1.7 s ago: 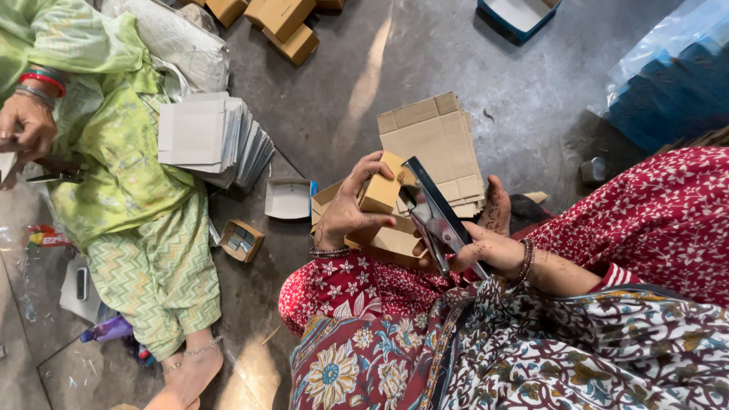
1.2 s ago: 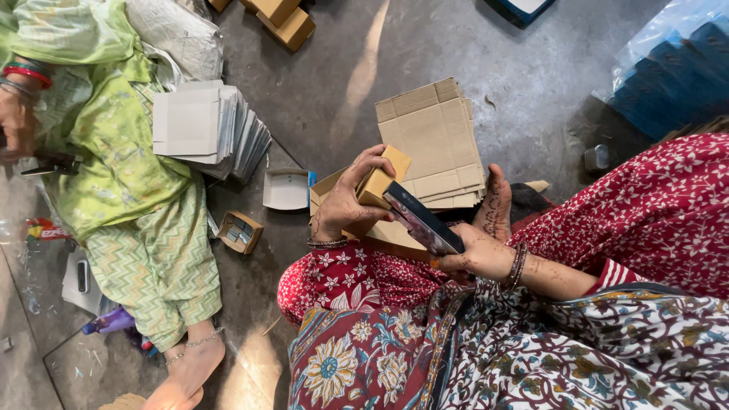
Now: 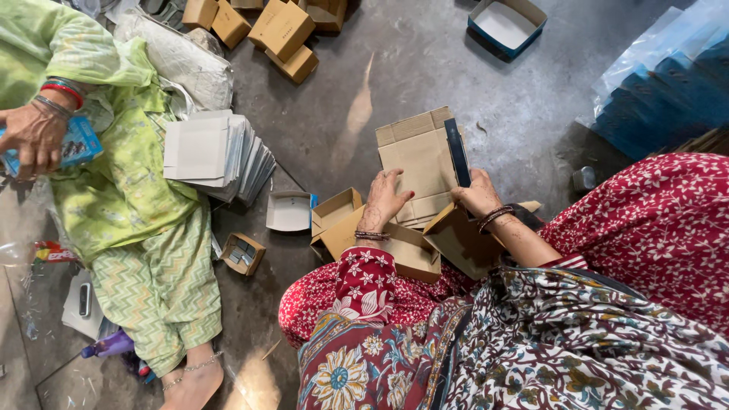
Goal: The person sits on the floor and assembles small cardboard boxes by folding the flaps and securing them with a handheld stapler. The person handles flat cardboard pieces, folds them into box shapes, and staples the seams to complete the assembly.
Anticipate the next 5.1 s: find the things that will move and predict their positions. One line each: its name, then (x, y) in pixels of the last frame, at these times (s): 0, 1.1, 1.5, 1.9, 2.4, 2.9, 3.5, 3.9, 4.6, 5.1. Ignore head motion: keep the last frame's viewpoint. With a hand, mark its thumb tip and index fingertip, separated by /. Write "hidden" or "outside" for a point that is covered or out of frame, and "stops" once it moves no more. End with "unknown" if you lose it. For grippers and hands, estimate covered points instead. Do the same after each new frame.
metal plier stapler: (457, 154) hidden hidden (424, 154) (424, 154) (427, 162) (448, 144) (447, 211) (434, 220) (431, 232)
brown cardboard blank folded into a box: (416, 162) (412, 171) (434, 211) (438, 224) (434, 224) (381, 216) (361, 205) (365, 198) (383, 208) (380, 202)
left hand: (413, 193)/(400, 167) (376, 182)/(369, 160) (384, 184)/(386, 172) (402, 179)/(404, 163) (401, 193)/(429, 166) (331, 203)/(354, 162) (338, 222)/(345, 173) (366, 242)/(366, 187) (391, 253)/(388, 201) (386, 244)/(383, 196)
right hand: (454, 193)/(459, 190) (455, 138)/(446, 119) (460, 162)/(453, 138) (439, 191)/(436, 161) (426, 180)/(431, 170) (445, 189)/(446, 149) (482, 159)/(430, 170) (478, 252)/(440, 238) (453, 268)/(454, 271) (460, 290)/(424, 259)

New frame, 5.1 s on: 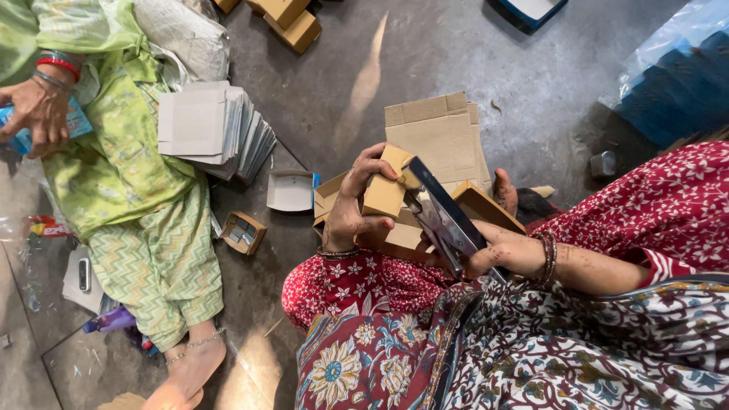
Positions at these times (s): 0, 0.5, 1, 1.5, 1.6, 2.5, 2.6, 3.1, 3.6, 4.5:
metal plier stapler: (444, 216) (433, 235) (421, 142) (428, 135) (428, 135) (428, 135) (428, 135) (428, 135) (441, 134) (484, 156)
brown cardboard blank folded into a box: (390, 182) (389, 187) (340, 151) (400, 133) (401, 135) (422, 186) (424, 190) (432, 207) (406, 194) (353, 184)
left hand: (395, 228)/(392, 176) (395, 234)/(395, 183) (353, 179)/(305, 133) (380, 182)/(316, 121) (384, 187)/(322, 123) (405, 167)/(403, 150) (409, 169)/(396, 144) (392, 182)/(422, 150) (374, 190)/(403, 151) (342, 197)/(332, 146)
right hand: (469, 275)/(432, 242) (450, 280)/(442, 267) (443, 179)/(445, 130) (457, 111)/(439, 116) (459, 114)/(444, 110) (440, 161)/(430, 141) (430, 180)/(427, 154) (438, 164)/(436, 152) (451, 148)/(453, 115) (523, 182)/(452, 171)

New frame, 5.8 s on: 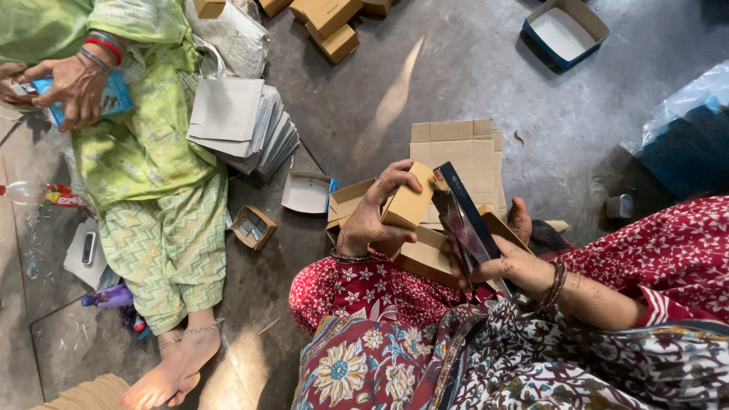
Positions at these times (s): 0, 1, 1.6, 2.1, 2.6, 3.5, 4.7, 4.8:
metal plier stapler: (465, 225) (473, 221) (512, 185) (472, 160) (440, 166) (440, 166) (456, 164) (470, 157)
brown cardboard box: (501, 233) (501, 233) (503, 274) (447, 246) (446, 217) (457, 159) (419, 227) (416, 230)
brown cardboard blank folded into a box: (410, 198) (397, 179) (341, 158) stops
left hand: (417, 245)/(418, 187) (416, 209)/(402, 167) (472, 251)/(482, 236) (429, 196)/(436, 191) (418, 182)/(426, 173) (436, 193)/(401, 136) (428, 182)/(421, 168) (431, 180)/(422, 164)
right hand: (475, 269)/(452, 259) (478, 252)/(451, 242) (507, 214)/(490, 190) (479, 191)/(497, 151) (489, 159)/(465, 168) (506, 165)/(507, 146) (459, 197)/(474, 167) (464, 181)/(481, 168)

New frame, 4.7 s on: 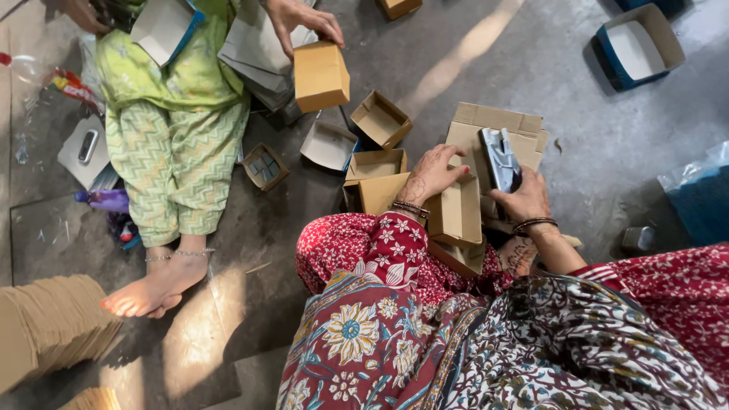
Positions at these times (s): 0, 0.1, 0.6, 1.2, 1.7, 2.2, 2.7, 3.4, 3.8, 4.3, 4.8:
metal plier stapler: (500, 159) (517, 156) (541, 147) (542, 145) (512, 184) (494, 167) stops
brown cardboard box: (458, 207) (454, 209) (468, 215) (475, 240) stops
flat creased cardboard sheet: (484, 142) (484, 142) (484, 142) (480, 140) (493, 115) (560, 114) (690, 129) (697, 124) (685, 120) (676, 124) (664, 123)
brown cardboard box: (321, 76) (321, 76) (321, 76) (321, 76) (321, 76) (321, 76) (336, 101) (462, 131) (332, 69) (344, 84) (346, 89)
left hand: (468, 169)/(463, 153) (471, 167)/(466, 149) (488, 170)/(474, 143) (473, 139)/(468, 120) (464, 128)/(464, 117) (429, 99)/(416, 81) (357, 100)/(308, 83) (445, 125)/(357, 91) (336, 102)/(338, 60) (347, 110)/(355, 71) (318, 112)/(359, 59)
right hand: (493, 192)/(516, 167) (503, 179)/(523, 170) (526, 165)/(538, 168) (527, 164)/(533, 161) (524, 163)/(528, 148) (611, 148)/(621, 133) outside (720, 166)/outside (720, 160)/outside outside outside

